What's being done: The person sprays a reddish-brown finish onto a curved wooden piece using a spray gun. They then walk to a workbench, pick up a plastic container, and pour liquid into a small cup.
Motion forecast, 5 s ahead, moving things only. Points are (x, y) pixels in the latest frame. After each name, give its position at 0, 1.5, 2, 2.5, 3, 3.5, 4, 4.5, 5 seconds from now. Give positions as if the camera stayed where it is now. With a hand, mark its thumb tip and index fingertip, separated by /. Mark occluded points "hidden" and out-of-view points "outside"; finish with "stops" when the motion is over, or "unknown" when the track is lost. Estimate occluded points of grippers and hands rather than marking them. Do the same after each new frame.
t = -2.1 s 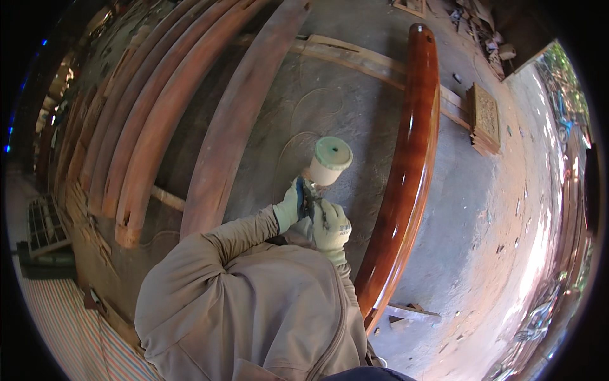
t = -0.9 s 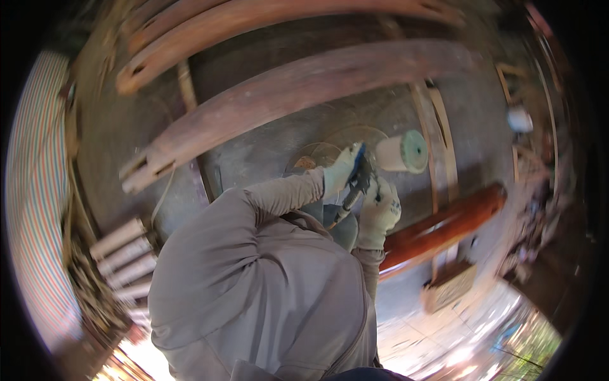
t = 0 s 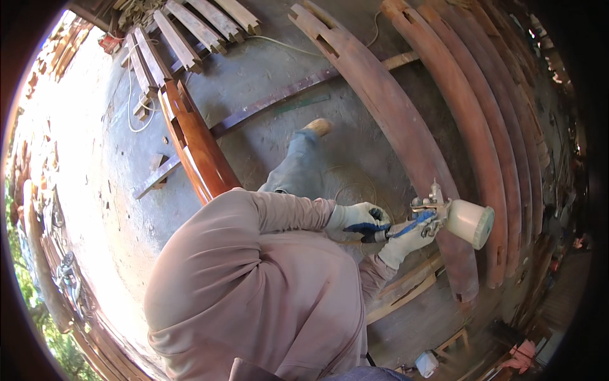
spray gun with green-lidded cup: (442, 217) (387, 76) (344, 44) (306, 9) (348, 51) (316, 39) (305, 77) (285, 44) (304, 86)
thin tan air hose: (350, 241) (282, 128) (268, 101) (252, 67) (250, 88) (239, 84) (226, 92) (241, 72) (249, 85)
left hand: (388, 225)/(388, 228) (240, 94)/(240, 96) (246, 91)/(242, 95) (225, 102)/(227, 102) (229, 105)/(228, 105) (225, 102)/(223, 102) (215, 104)/(214, 102) (212, 92)/(213, 90) (213, 92)/(214, 91)
right hand: (434, 211)/(445, 202) (375, 73)/(381, 73) (334, 44)/(340, 43) (298, 10)/(302, 10) (337, 50)/(345, 54) (304, 41)/(312, 40) (295, 72)/(302, 74) (274, 46)/(280, 45) (293, 78)/(301, 83)

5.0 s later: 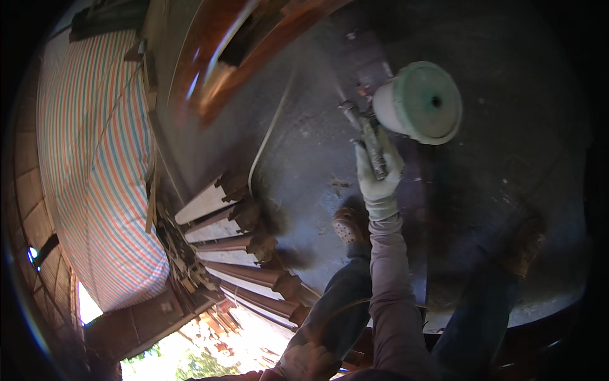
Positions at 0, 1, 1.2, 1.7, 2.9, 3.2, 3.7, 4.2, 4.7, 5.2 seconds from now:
spray gun with green-lidded cup: (388, 116) (480, 71) hidden hidden hidden hidden hidden hidden (140, 46) outside
thin tan air hose: (347, 308) (388, 372) (401, 374) outside hidden hidden hidden hidden hidden hidden
left hand: (334, 362)/(331, 355) (345, 336)/(339, 327) (352, 334)/(345, 324) (392, 326)/(384, 325) (343, 304)/(351, 295) (298, 315)/(307, 308) unknown
right hand: (356, 146)/(377, 127) (480, 135)/(493, 87) unknown

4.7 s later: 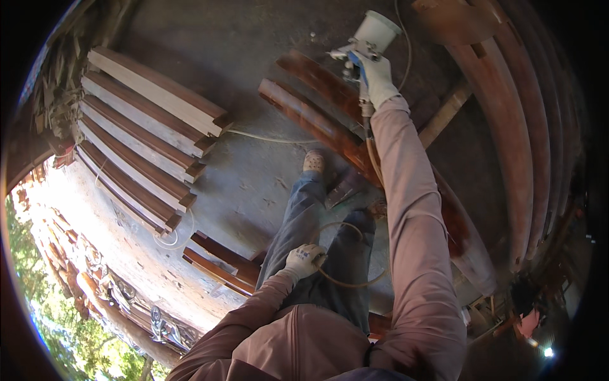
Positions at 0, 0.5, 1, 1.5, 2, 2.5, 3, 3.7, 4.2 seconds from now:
spray gun with green-lidded cup: (364, 50) (427, 109) (345, 132) (339, 158) (418, 244) (449, 306) (477, 251) (484, 296) (471, 268)
thin tan air hose: (352, 285) (348, 300) (325, 288) (319, 292) (322, 306) (349, 332) (397, 319) (412, 322) (411, 331)
left hand: (324, 257)/(322, 253) (323, 254)/(319, 250) (319, 259)/(317, 254) (311, 260)/(306, 254) (310, 267)/(305, 263) (356, 311)/(357, 305) (390, 300)/(387, 295) (400, 303)/(396, 300) (397, 314)/(394, 310)
right hand: (352, 50)/(350, 53) (411, 120)/(416, 113) (325, 146)/(332, 135) (318, 176)/(330, 163) (402, 249)/(410, 243) (442, 301)/(447, 301) (470, 255)/(473, 248) (478, 292)/(480, 293) (463, 275)/(465, 265)

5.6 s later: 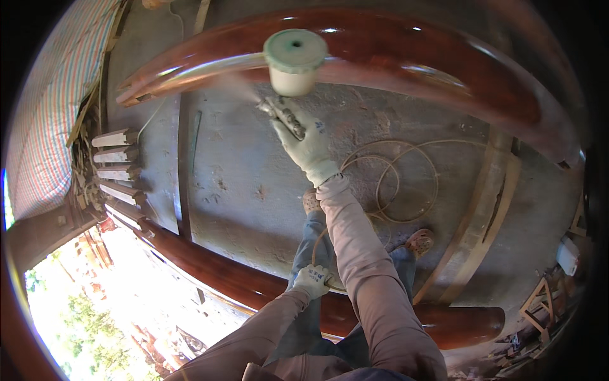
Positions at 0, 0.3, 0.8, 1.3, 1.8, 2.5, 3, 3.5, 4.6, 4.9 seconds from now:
spray gun with green-lidded cup: (288, 91) (409, 137) (500, 213) (317, 146) (414, 172) (432, 181) (436, 213) (518, 332) outside outside
thin tan air hose: (335, 289) (351, 296) (364, 299) (335, 295) (346, 292) (353, 289) (344, 302) (431, 326) outside outside
left hand: (328, 283)/(324, 277) (331, 279)/(321, 277) (331, 282)/(320, 279) (315, 285)/(307, 282) (308, 283)/(300, 282) (315, 273)/(307, 271) (319, 266)/(313, 263) (375, 287)/(378, 267) outside outside/(325, 380)
right hand: (278, 123)/(285, 103) (380, 157)/(395, 142) (484, 198)/(495, 199) (312, 167)/(321, 153) (396, 177)/(410, 174) (414, 188)/(424, 181) (415, 219)/(427, 211) (485, 349)/(509, 325) unknown

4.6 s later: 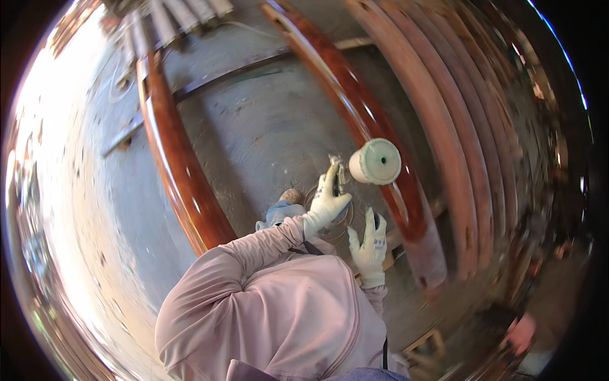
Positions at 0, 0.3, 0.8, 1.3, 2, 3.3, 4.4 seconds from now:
spray gun with green-lidded cup: (354, 170) (339, 154) (342, 185) (362, 280) (363, 336) (441, 369) (452, 352)
thin tan air hose: (328, 224) (342, 208) (351, 223) (371, 242) (380, 281) (409, 371) (445, 373)
left hand: (347, 196)/(335, 162) (325, 167)/(333, 144) (327, 178)/(345, 168) (349, 258)/(366, 262) (359, 320)/(373, 317) (438, 370)/(442, 364) (448, 357)/(450, 352)
right hand: (349, 228)/(372, 207) (329, 237)/(349, 224) (321, 247)/(344, 249) (358, 305)/(376, 317) (357, 341)/(364, 366) (401, 362)/(404, 367) outside

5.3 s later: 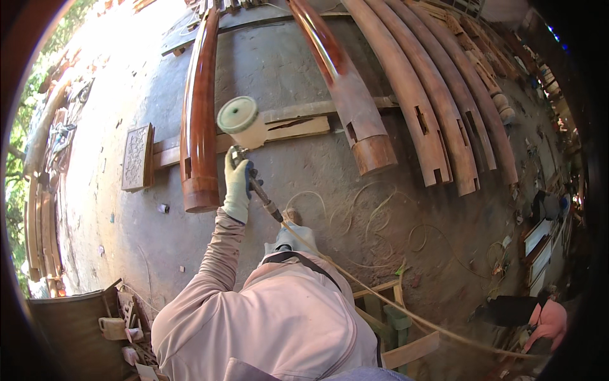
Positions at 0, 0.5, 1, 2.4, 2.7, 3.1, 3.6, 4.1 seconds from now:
spray gun with green-lidded cup: (243, 148) (253, 172) (279, 171) (358, 178) (358, 171) (348, 168) (351, 171) (343, 169)
thin tan air hose: (381, 297) (395, 339) (399, 345) (384, 220) (373, 222) (367, 214) stops
left hand: (247, 161)/(233, 146) (256, 185)/(244, 169) (281, 185)/(272, 167) (359, 184)/(351, 177) (357, 177)/(350, 169) (349, 170)/(338, 166) (350, 175)/(339, 168) (343, 170)/(336, 166)
right hand: (500, 301)/(504, 290) (431, 294)/(434, 284) (454, 295)/(459, 294) (337, 228)/(356, 215) (336, 230)/(354, 218) (339, 228)/(353, 216) (335, 230)/(349, 218) (324, 222)/(340, 213)

